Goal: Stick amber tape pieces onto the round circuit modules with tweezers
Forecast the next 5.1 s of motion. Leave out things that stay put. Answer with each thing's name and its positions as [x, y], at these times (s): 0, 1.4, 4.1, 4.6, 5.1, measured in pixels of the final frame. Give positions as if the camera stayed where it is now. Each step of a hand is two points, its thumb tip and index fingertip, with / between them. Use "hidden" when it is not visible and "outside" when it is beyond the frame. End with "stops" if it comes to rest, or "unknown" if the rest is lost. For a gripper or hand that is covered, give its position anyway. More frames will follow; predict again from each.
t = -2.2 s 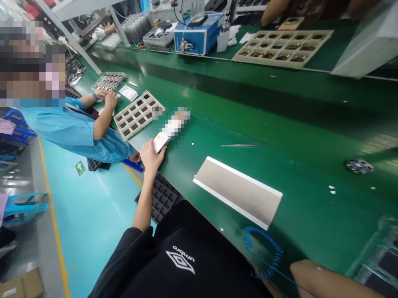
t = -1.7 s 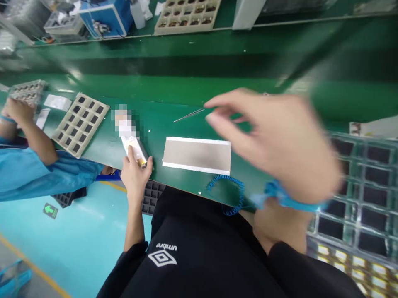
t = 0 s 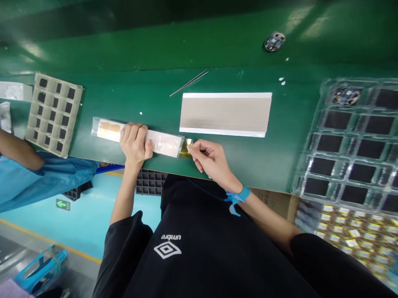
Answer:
clear plastic pack of tape sheets: [138, 137] [116, 129] [116, 129] [120, 132] [127, 115]
strip of amber tape pieces: [186, 147] [207, 139] [207, 149] stops
orange-handled tool: hidden [262, 155] hidden hidden [247, 150]
left hand: [149, 141]/[149, 131] [243, 156]/[246, 153] [138, 142]/[133, 139] [130, 139]/[103, 127] [138, 120]/[120, 113]
right hand: [183, 144]/[195, 159] [254, 152]/[243, 160] unknown

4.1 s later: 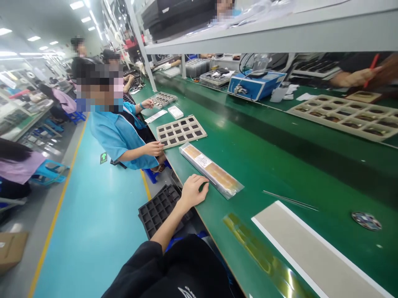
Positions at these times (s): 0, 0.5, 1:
clear plastic pack of tape sheets: [210, 170] [211, 169] [225, 167]
left hand: [212, 185]/[210, 180] [206, 177]/[202, 156] [225, 175]/[218, 160]

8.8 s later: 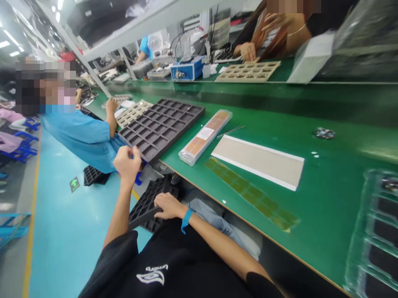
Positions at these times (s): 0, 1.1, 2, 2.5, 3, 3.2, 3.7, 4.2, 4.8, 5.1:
clear plastic pack of tape sheets: [206, 136] [185, 141] [184, 138] stops
strip of amber tape pieces: [252, 195] [237, 180] [253, 187] [253, 187] [253, 187] [253, 187] [267, 197] [258, 190] [264, 186] [264, 187]
round circuit module: [323, 133] [323, 133] [323, 133] [323, 133] [307, 119] [342, 132] outside outside stops
round circuit module: hidden [222, 106] [216, 108] [394, 169] outside outside outside stops
left hand: [136, 148]/[134, 153] [179, 158]/[181, 146] [223, 109]/[220, 105] [377, 161]/outside [311, 122]/[314, 120] [344, 138]/[363, 125] [260, 196]/[275, 184] [252, 188]/[258, 182] [256, 174]/[263, 170] [250, 188]/[268, 181]
right hand: [154, 217]/[153, 206] [261, 196]/[252, 190] [330, 175]/[311, 173] outside/[374, 169] outside outside outside [364, 191]/[377, 194] [282, 204]/[293, 188] [270, 217]/[296, 193]

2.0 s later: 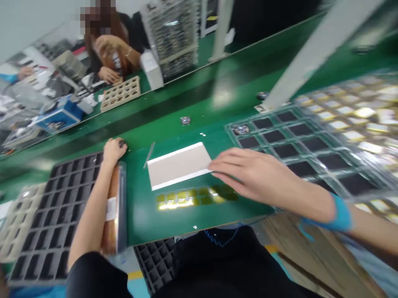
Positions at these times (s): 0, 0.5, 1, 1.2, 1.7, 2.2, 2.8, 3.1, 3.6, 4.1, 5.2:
strip of amber tape pieces: [197, 197] [197, 197] [197, 197] [197, 197] [208, 196] [201, 193] [201, 186] [201, 188] [190, 192] [190, 192] [193, 205]
round circuit module: [185, 121] [185, 121] [181, 119] [200, 120] [306, 107] [293, 118] stops
round circuit module: [122, 144] [231, 138] [267, 120] [266, 121] [264, 123] stops
left hand: [129, 142]/[123, 140] [224, 142]/[228, 128] [184, 122]/[184, 118] [203, 125]/[203, 113] [205, 209]/[204, 186] [197, 203]/[196, 191] [190, 188]/[191, 179] [196, 204]/[199, 185] [212, 257]/[215, 229] [192, 254]/[192, 242] [191, 222]/[177, 195]
right hand: [219, 173]/[211, 171] [228, 132]/[226, 143] [262, 109]/[277, 114] [244, 114]/[251, 123] [295, 107]/[316, 118] [234, 163]/[237, 153] [218, 194]/[213, 176] [221, 211]/[216, 185] [211, 207]/[209, 181] [219, 243]/[212, 230] [212, 230]/[213, 197]

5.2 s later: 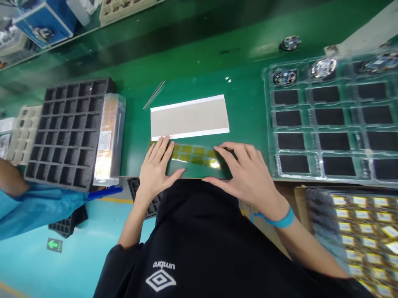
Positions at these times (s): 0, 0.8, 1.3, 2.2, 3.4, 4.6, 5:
strip of amber tape pieces: [190, 155] [161, 179] [180, 154] [184, 151] [187, 151] [183, 143] [183, 143]
metal tweezers: [154, 94] [154, 94] [154, 94] [154, 94] [154, 94] [154, 94] [152, 83]
round circuit module: [290, 43] [290, 43] [290, 43] [290, 43] [290, 43] [251, 49] [197, 151]
left hand: [184, 168]/[175, 142] [143, 133]/[159, 143] [158, 162]/[170, 155] [173, 166]/[184, 150] [176, 159]/[183, 153] [159, 112]/[154, 102] [147, 90]/[146, 93]
right hand: [203, 177]/[215, 149] [133, 226]/[141, 212] [147, 179]/[145, 177] [192, 153]/[195, 143] [207, 163]/[212, 145] [239, 43]/[248, 40] [201, 139]/[195, 130]

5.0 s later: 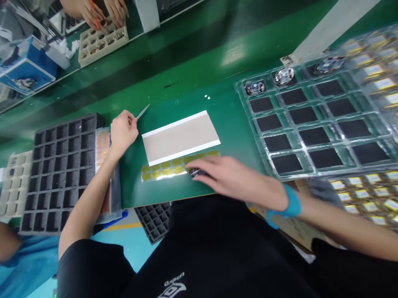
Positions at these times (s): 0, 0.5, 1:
metal tweezers: [141, 114] [212, 149] [251, 155]
beige sheet with white edges: [181, 137] [181, 139] [179, 128]
left hand: [137, 121]/[136, 124] [198, 150]/[199, 138] [191, 147]/[193, 124]
right hand: [196, 161]/[189, 154] [226, 142]/[223, 141] [232, 147]/[223, 139]

